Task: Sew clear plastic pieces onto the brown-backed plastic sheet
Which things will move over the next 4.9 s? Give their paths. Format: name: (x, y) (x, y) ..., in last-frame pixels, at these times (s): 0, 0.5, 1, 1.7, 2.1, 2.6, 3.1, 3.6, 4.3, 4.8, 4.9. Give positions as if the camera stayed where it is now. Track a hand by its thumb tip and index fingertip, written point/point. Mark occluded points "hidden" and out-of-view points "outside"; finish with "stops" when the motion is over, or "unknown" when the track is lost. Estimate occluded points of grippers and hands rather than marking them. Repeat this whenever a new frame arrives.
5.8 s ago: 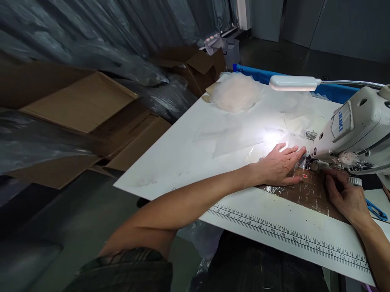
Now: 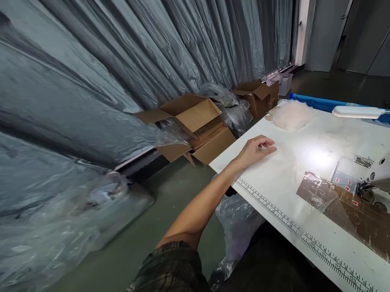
sheer translucent plastic piece: (289, 166) (289, 166) (263, 149) (320, 192) (332, 203) (328, 194) (321, 190) (296, 174) (298, 167) (334, 203) (339, 206)
left hand: (276, 150)/(274, 148) (281, 160)/(278, 163) (248, 135)/(254, 136) (318, 192)/(322, 192) (335, 186)/(351, 187) (325, 184)/(317, 188) (314, 176)/(306, 180) (279, 160)/(279, 157) (286, 194)/(286, 180) (279, 165)/(285, 160) (299, 173)/(304, 169)

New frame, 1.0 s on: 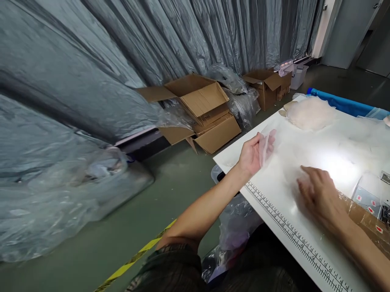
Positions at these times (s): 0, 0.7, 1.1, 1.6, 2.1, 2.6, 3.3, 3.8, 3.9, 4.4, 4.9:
sheer translucent plastic piece: (277, 150) (345, 214) (354, 226) (355, 218) (343, 210) (315, 186) (318, 178) (357, 227) (363, 232) (362, 231) (356, 219)
left hand: (262, 132)/(270, 134) (352, 221)/(354, 220) (362, 209)/(381, 213) (356, 209)/(342, 209) (340, 194)/(326, 195) (297, 166)/(295, 163) (300, 206)/(299, 189) (296, 172)/(301, 166) (321, 187)/(325, 181) (360, 214)/(347, 210) (349, 201)/(329, 200)
right hand: (300, 180)/(300, 169) (373, 198)/(342, 203) (373, 227)/(354, 219) (370, 254)/(355, 240) (363, 232)/(348, 224) (324, 230)/(314, 208) (345, 171)/(340, 176) outside outside outside/(389, 256) (385, 245)/(386, 257)

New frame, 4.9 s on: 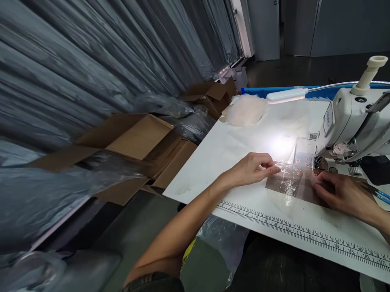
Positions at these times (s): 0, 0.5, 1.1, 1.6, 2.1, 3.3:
sheer translucent plastic piece: (294, 178) (277, 176) (267, 164) (223, 138) (283, 182) (294, 179)
left hand: (279, 168)/(270, 175) (234, 150)/(231, 153) (229, 124)/(227, 127) (209, 117)/(208, 124) (284, 160)/(273, 161) (278, 181)/(274, 154)
right hand: (313, 185)/(319, 193) (309, 206)/(310, 205) unknown

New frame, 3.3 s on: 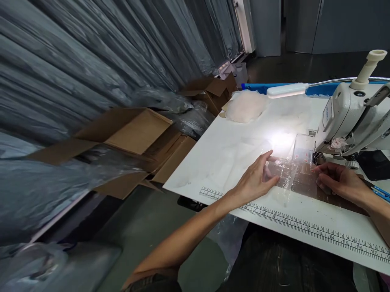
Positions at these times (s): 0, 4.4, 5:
sheer translucent plastic piece: (292, 174) (294, 162) (303, 171)
left hand: (277, 176)/(274, 150) (275, 134)/(280, 135) (289, 135)/(296, 137)

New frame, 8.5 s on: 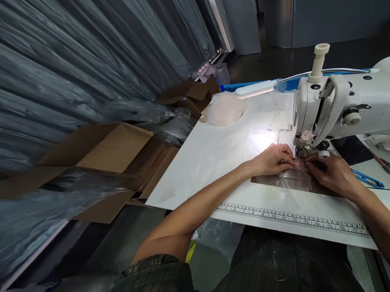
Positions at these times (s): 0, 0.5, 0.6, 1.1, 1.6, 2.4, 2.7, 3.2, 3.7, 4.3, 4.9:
sheer translucent plastic piece: (294, 174) (286, 176) (282, 174) (278, 166) (286, 169) (288, 171) (288, 171) (288, 171) (288, 169) (287, 167) (287, 166)
left hand: (293, 168)/(295, 168) (285, 165)/(284, 167) (278, 159)/(279, 166) (292, 149)/(294, 137) (285, 177)/(285, 180) (288, 181)/(290, 180) (286, 181)/(289, 180) (286, 179)/(289, 179) (287, 178)/(288, 178) (288, 186)/(288, 166) (288, 188)/(289, 164)
right hand: (306, 163)/(307, 164) (297, 175)/(301, 185) (290, 178)/(296, 189) (292, 169)/(292, 164) (302, 168)/(293, 161) (306, 184)/(291, 182) (305, 173)/(295, 165) (303, 172)/(294, 165) (307, 179)/(293, 175) (304, 181)/(292, 177) (305, 182)/(292, 177)

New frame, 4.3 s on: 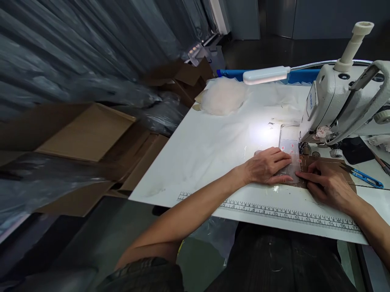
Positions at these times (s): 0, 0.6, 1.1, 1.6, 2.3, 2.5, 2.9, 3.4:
left hand: (293, 183)/(292, 162) (292, 185)/(292, 161) (297, 182)/(292, 163) (296, 164)/(296, 151) (295, 162)/(297, 150) (294, 162)/(297, 151) (295, 163)/(296, 149) (293, 169)/(292, 171)
right hand: (307, 179)/(295, 174) (308, 180)/(294, 174) (307, 179)/(294, 174) (306, 170)/(294, 162) stops

